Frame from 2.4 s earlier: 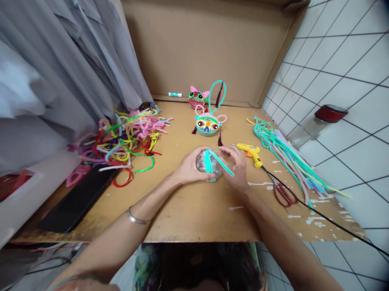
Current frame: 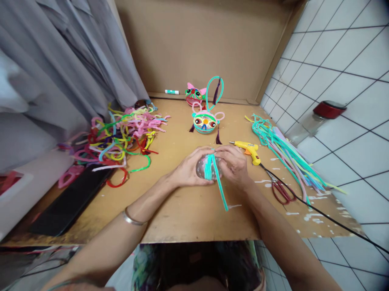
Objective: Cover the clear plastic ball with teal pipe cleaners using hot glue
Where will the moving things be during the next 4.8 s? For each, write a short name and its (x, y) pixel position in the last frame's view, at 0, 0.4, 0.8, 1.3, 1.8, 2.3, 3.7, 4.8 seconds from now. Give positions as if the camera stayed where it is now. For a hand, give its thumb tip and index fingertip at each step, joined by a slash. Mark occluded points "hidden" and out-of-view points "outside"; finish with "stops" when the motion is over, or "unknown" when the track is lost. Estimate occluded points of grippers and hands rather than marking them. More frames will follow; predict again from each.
clear plastic ball with teal pipe cleaners: (208, 167) (209, 166) (209, 166) (209, 166) (209, 166) (209, 167) (205, 160) (200, 153)
yellow hot glue gun: (249, 150) (249, 150) (249, 150) (249, 150) (249, 150) (249, 150) (249, 150) (235, 133)
left hand: (213, 186)/(216, 153) (213, 186)/(216, 152) (214, 185)/(215, 152) (214, 184)/(216, 152) (214, 185)/(216, 150) (213, 183)/(217, 151) (213, 171)/(208, 146) (205, 158)/(197, 139)
right hand: (221, 159)/(212, 159) (220, 160)/(211, 159) (220, 159)/(212, 157) (221, 159)/(211, 156) (221, 157)/(212, 157) (221, 155)/(215, 156) (216, 154)/(212, 150) (233, 144)/(242, 135)

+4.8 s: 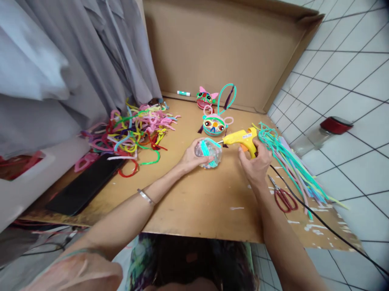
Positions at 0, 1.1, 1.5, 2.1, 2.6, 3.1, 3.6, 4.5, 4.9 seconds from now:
left hand: (212, 159)/(206, 141) (217, 167)/(212, 144) stops

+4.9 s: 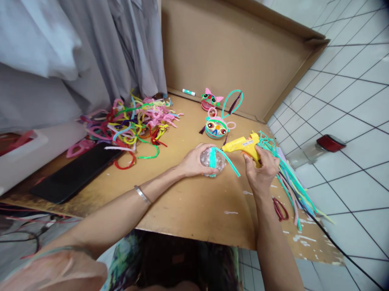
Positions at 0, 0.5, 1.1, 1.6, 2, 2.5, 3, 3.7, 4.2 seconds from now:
clear plastic ball with teal pipe cleaners: (212, 162) (212, 161) (212, 160) (210, 152) (213, 149) (215, 153) (215, 154) (216, 158) (213, 157)
yellow hot glue gun: (245, 145) (246, 144) (252, 154) (252, 160) stops
left hand: (217, 172)/(216, 147) (216, 172)/(216, 147) (215, 170)/(213, 146) (215, 160)/(210, 140) (218, 156)/(213, 137) (218, 164)/(218, 141) (218, 165)/(219, 142) (219, 169)/(220, 146) (217, 170)/(218, 146)
right hand: (245, 156)/(252, 148) (245, 156)/(252, 148) (251, 158)/(258, 158) (239, 152)/(246, 145) (231, 150)/(234, 144) (225, 153)/(223, 149) (226, 152)/(223, 150) (228, 155)/(224, 154) (224, 158)/(223, 155)

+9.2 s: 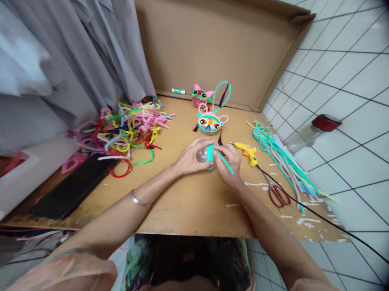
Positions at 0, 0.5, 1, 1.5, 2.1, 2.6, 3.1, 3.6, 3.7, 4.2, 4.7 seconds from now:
clear plastic ball with teal pipe cleaners: (207, 156) (207, 157) (208, 156) (211, 160) (212, 162) (207, 153) (210, 155) (209, 155) (205, 152) (203, 149) (205, 152)
yellow hot glue gun: (247, 151) (247, 151) (247, 151) (247, 151) (247, 151) (247, 151) (247, 151) (247, 151) (247, 151) (247, 149) (251, 141)
left hand: (213, 164)/(215, 143) (212, 163)/(215, 145) (213, 169)/(213, 144) (215, 175)/(213, 147) (217, 177)/(215, 149) (211, 163)/(207, 141) (213, 165)/(212, 144) (214, 167)/(212, 145) (212, 162)/(208, 142) (209, 153)/(199, 137) (210, 158)/(203, 140)
right hand: (215, 153)/(211, 150) (215, 153)/(211, 150) (216, 154)/(211, 147) (227, 143)/(217, 147) (225, 143)/(214, 148) (222, 149)/(220, 145) (217, 151)/(213, 148) (217, 152)/(212, 151) (215, 153)/(211, 148) (241, 152)/(254, 157) (249, 148)/(254, 149)

